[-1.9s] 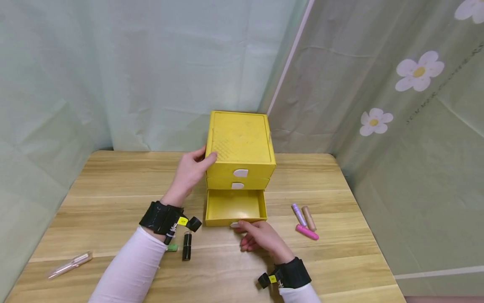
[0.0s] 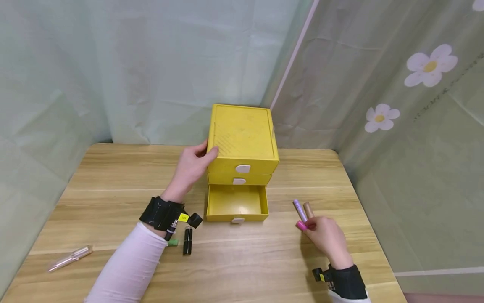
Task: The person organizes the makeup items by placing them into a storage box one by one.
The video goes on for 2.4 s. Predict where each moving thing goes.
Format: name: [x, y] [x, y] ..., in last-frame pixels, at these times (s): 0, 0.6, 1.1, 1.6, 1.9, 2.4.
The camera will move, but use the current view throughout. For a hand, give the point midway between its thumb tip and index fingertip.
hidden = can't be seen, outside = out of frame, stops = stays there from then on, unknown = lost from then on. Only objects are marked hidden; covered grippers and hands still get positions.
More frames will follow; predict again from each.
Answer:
pink lipstick tube: [303, 227] [301, 229] [300, 229] [299, 228] [295, 222] [284, 209]
right hand: [293, 227] [293, 234] [291, 234] [290, 233] [284, 222] [273, 207]

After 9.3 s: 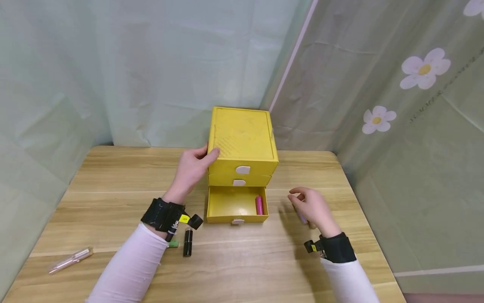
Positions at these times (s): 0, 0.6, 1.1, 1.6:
right hand: [281, 194] [303, 206] [303, 212] [301, 210]

